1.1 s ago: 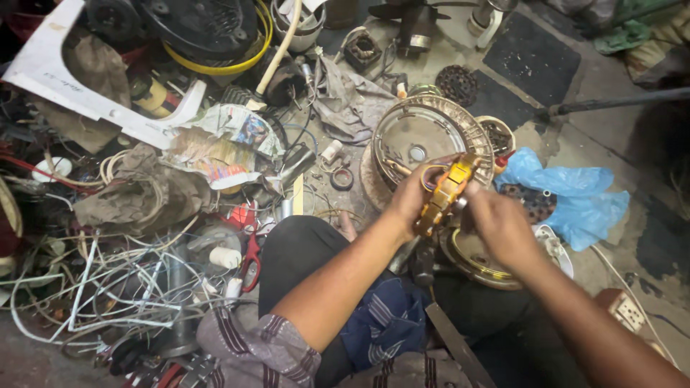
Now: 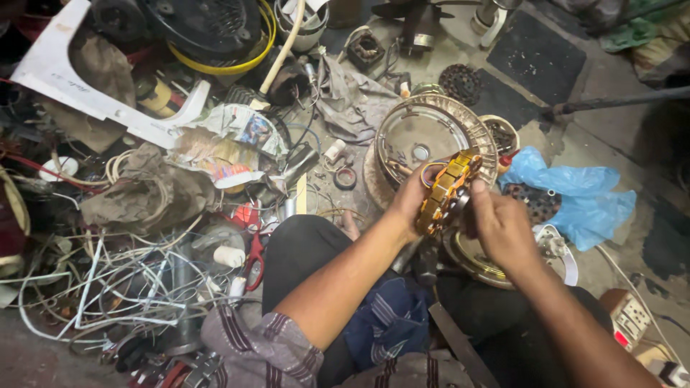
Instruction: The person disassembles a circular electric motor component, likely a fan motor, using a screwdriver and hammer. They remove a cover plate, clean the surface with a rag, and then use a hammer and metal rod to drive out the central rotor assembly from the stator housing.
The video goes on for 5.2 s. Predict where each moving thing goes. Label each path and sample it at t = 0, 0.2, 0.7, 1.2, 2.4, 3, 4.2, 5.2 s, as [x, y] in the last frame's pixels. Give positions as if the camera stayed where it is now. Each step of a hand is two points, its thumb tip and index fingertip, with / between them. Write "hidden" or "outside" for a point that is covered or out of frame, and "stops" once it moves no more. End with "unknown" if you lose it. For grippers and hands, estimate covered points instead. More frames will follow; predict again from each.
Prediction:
copper-wound motor stator with shaft: [448, 192] [448, 190] [450, 191] [466, 203] [523, 236] [413, 230] [417, 231] [420, 232]
left hand: [435, 161]/[459, 167] [439, 161]/[465, 159] [436, 160]/[462, 159] [449, 163]/[464, 154] [523, 206]/[487, 192] [390, 197]/[428, 198] [397, 199]/[425, 194] [400, 199]/[432, 202]
right hand: [470, 191]/[463, 213] [457, 206]/[468, 196] [471, 195]/[464, 203] [484, 198]/[469, 188] [523, 212]/[496, 196] [442, 246]/[442, 229] [438, 256]/[446, 233] [435, 252]/[445, 225]

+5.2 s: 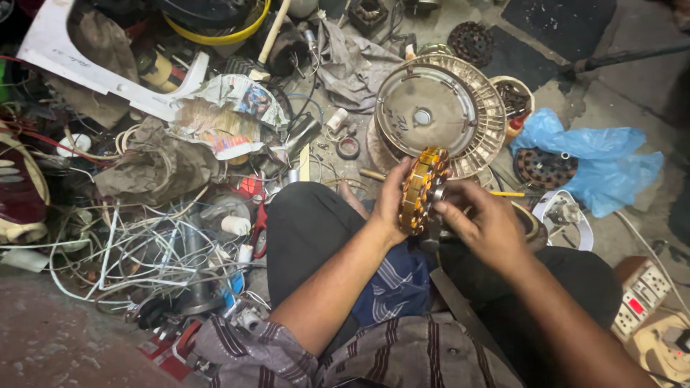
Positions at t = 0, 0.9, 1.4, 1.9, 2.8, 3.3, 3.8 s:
copper-wound motor stator with shaft: [424, 191] [426, 191] [425, 196] [401, 100] [410, 65] [442, 38] outside
small oil bottle with red cap: [513, 127] [513, 127] [513, 127] [506, 130] [499, 63] [559, 84] [602, 52]
left hand: [405, 159]/[438, 161] [402, 159]/[427, 150] [404, 162]/[431, 154] [396, 52]/[409, 68] outside/[395, 38] outside outside
right hand: [437, 209]/[448, 181] [473, 207]/[474, 168] [456, 201]/[450, 197] [482, 145]/[517, 126] [517, 74]/[520, 39] [563, 105]/[593, 62] [608, 73]/[649, 22]

